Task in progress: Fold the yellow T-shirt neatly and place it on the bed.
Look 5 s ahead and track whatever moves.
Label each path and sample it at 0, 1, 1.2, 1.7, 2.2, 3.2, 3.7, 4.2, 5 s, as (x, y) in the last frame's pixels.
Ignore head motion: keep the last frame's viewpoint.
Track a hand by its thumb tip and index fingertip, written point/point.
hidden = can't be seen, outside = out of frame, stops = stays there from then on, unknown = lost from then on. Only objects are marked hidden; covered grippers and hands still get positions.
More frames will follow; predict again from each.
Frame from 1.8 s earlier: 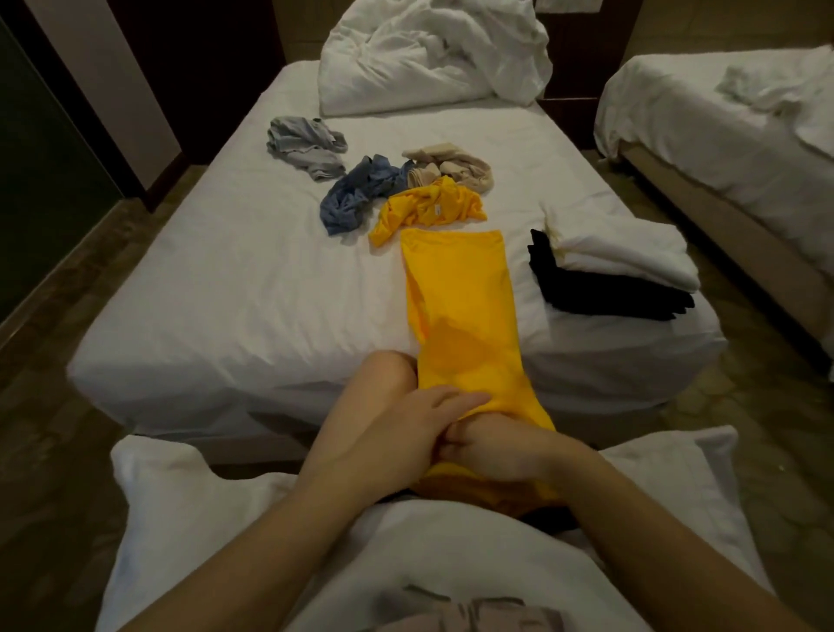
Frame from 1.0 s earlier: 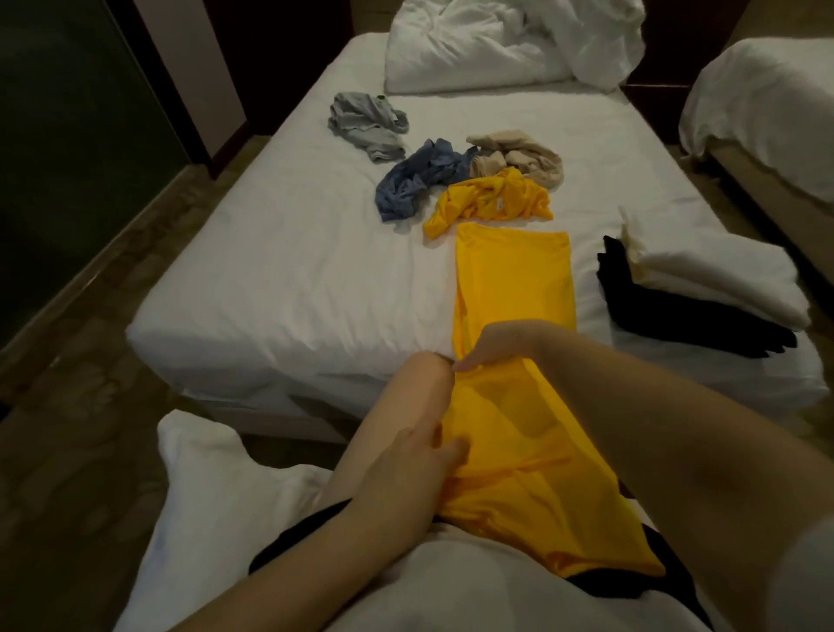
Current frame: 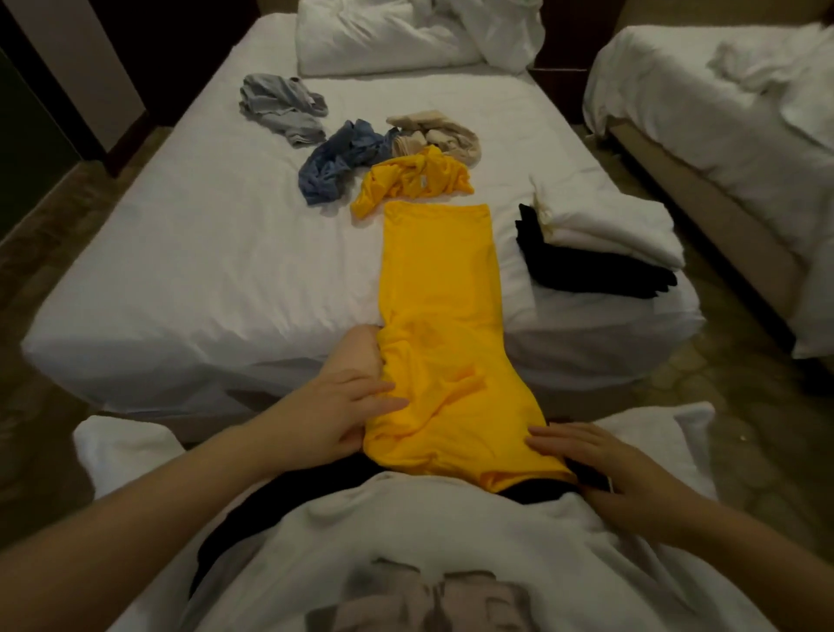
yellow T-shirt: (446, 345) (453, 295) (445, 296) (443, 333) (443, 311) (432, 316) (440, 296) (441, 305) (433, 297)
left hand: (371, 436)/(400, 401) (412, 202)/(435, 219) (410, 173)/(421, 192) (423, 221)/(421, 238) (418, 259)/(395, 269) (379, 333)/(385, 313) (396, 220)/(398, 227) (400, 206)/(394, 216) (409, 220)/(386, 213)
right hand: (553, 477)/(526, 426) (518, 209)/(511, 211) (489, 173)/(484, 178) (462, 236)/(480, 237) (470, 276)/(491, 262) (495, 345)/(484, 312) (498, 233)/(496, 238) (488, 220)/(488, 232) (461, 241)/(478, 223)

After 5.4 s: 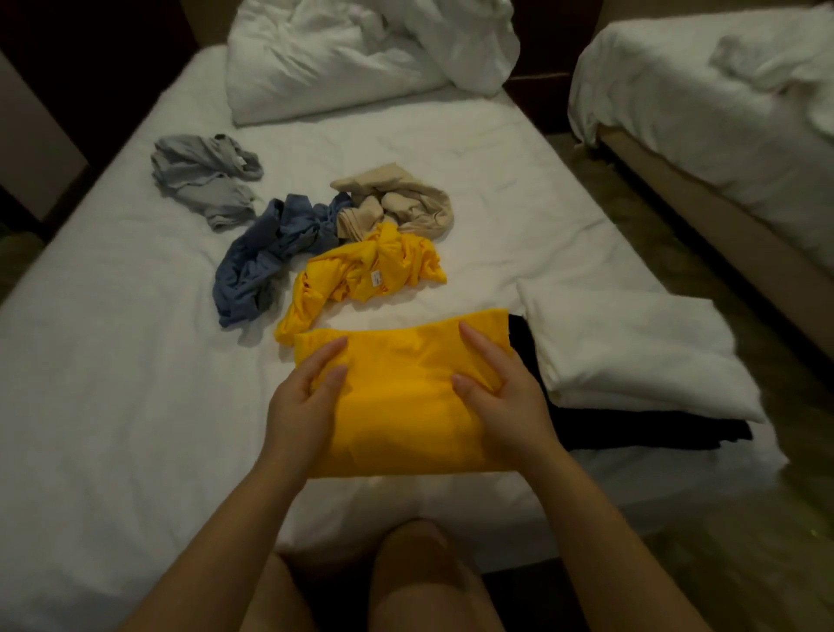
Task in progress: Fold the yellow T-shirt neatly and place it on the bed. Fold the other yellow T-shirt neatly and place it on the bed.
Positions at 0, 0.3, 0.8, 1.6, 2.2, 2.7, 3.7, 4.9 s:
yellow T-shirt: (404, 397) (558, 344) (584, 350) (645, 326) stops
yellow T-shirt: (361, 271) (361, 271) (361, 271) (361, 271) (357, 263) (314, 372) outside (222, 528)
left hand: (341, 357)/(342, 329) (556, 350)/(509, 245) (587, 337)/(549, 283) (355, 316)/(328, 297) (292, 305)/(299, 295) (235, 386)/(249, 360) unknown
right hand: (450, 373)/(465, 322) (645, 324)/(685, 245) (644, 345)/(662, 304) (397, 311)/(393, 314) (368, 283)/(364, 266) (357, 304)/(351, 282) (99, 577)/(77, 571) unknown

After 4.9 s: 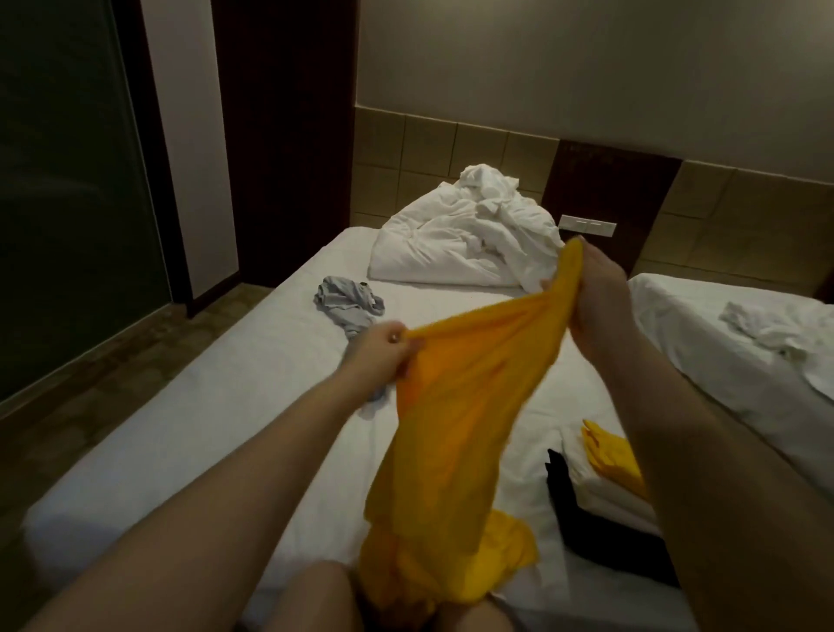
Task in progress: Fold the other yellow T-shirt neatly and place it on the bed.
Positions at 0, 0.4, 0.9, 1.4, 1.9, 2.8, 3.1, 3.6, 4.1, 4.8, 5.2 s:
yellow T-shirt: (450, 450) (421, 420) (493, 460) (403, 443) (453, 499) (467, 533) (454, 507) (441, 487) (457, 513) (422, 529) (433, 549)
left hand: (420, 342)/(419, 354) (496, 233)/(495, 231) (441, 410)/(450, 427) (469, 300)/(476, 311) (388, 415)/(398, 427) (422, 506)/(419, 502) (397, 410)/(385, 395) (388, 292)/(385, 314) (372, 400)/(380, 384) (342, 425)/(349, 437) (345, 395)/(339, 397)
right hand: (562, 245)/(546, 242) (472, 286)/(463, 278) (595, 285)/(583, 282) (433, 358)/(448, 322) (518, 342)/(523, 338) (527, 395)/(527, 395) (578, 364)/(571, 358) (611, 334)/(609, 331) (607, 341)/(587, 332) (591, 365)/(578, 364) (571, 394)/(547, 402)

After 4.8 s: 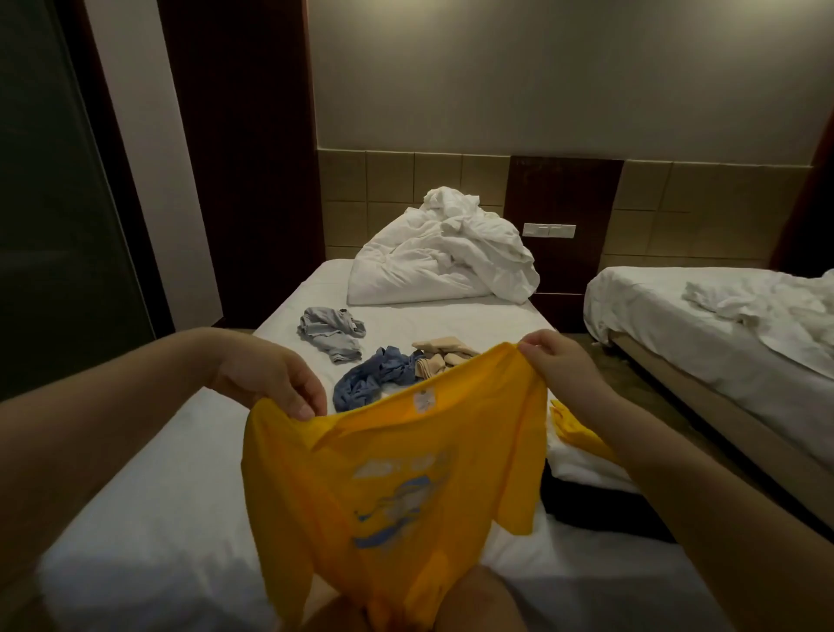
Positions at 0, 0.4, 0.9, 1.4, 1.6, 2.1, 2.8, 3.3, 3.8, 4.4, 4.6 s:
yellow T-shirt: (397, 495) (407, 509) (407, 483) (415, 450) (417, 430) (437, 363) (427, 396) (414, 494) (413, 508) (401, 502) (402, 503)
left hand: (317, 413)/(325, 423) (317, 387)/(312, 391) (318, 316)/(327, 328) (333, 281)/(334, 294) (294, 224)/(316, 239) (323, 185)/(334, 210) (345, 234)/(336, 238) (409, 359)/(422, 376) (409, 373)/(419, 389) (414, 377)/(419, 369) (409, 382)/(423, 381)
right hand: (521, 338)/(513, 340) (506, 364)/(488, 373) (501, 365)/(493, 381) (541, 268)/(527, 282) (532, 254)/(517, 269) (539, 161)/(536, 184) (523, 254)/(520, 258) (412, 367)/(405, 389) (418, 378)/(412, 395) (413, 378)/(396, 384) (414, 383)/(429, 388)

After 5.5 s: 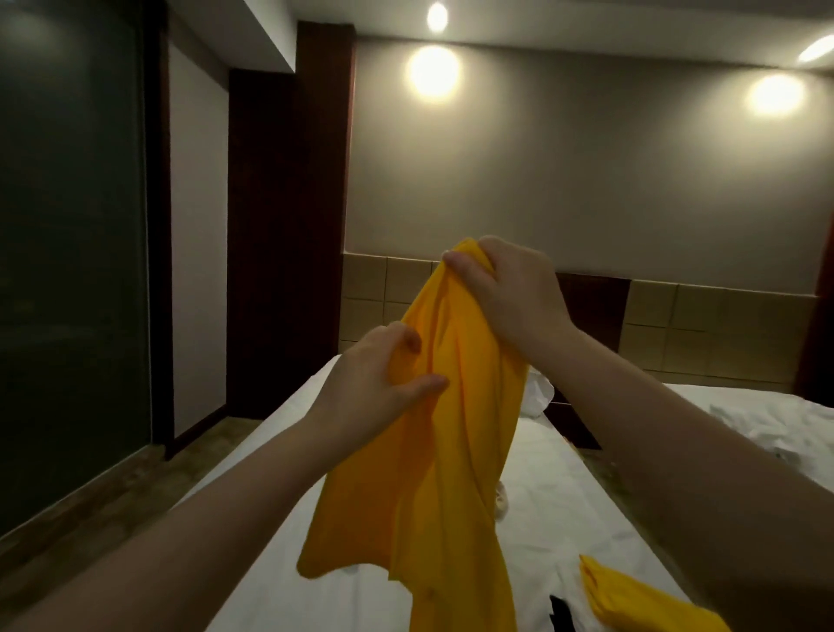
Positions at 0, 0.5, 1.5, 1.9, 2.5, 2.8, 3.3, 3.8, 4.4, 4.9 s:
yellow T-shirt: (443, 456) (466, 461) (461, 482) (461, 472) (486, 434) (525, 440) (529, 444) (531, 516) (499, 475) (483, 308)
left hand: (445, 369)/(424, 333) (455, 398)/(445, 373) (344, 342)/(339, 343) (345, 330)/(343, 326) (334, 287)/(330, 275) (357, 325)/(359, 334) (382, 297)/(381, 303) (371, 328)/(371, 330) (387, 350)/(384, 352) (405, 250)/(402, 252)
right hand: (447, 246)/(461, 267) (470, 247)/(478, 268) (535, 320)/(540, 321) (553, 307)/(550, 294) (596, 218)/(592, 202) (600, 256)/(601, 245) (660, 269)/(656, 259) (684, 382)/(643, 341) (563, 318)/(559, 316) (576, 235)/(566, 229)

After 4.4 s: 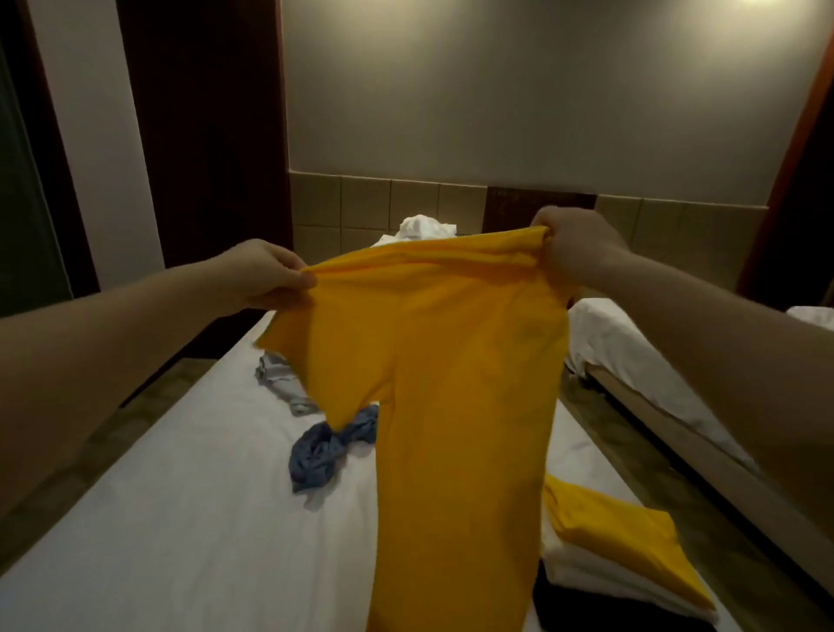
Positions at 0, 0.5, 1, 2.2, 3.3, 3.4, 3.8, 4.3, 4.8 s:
yellow T-shirt: (459, 417) (439, 224) outside outside outside outside outside outside outside
left hand: (321, 282)/(318, 285) (335, 148)/(333, 152) outside outside outside outside outside outside outside
right hand: (534, 232)/(529, 230) (553, 122)/(541, 116) outside outside outside outside outside outside outside

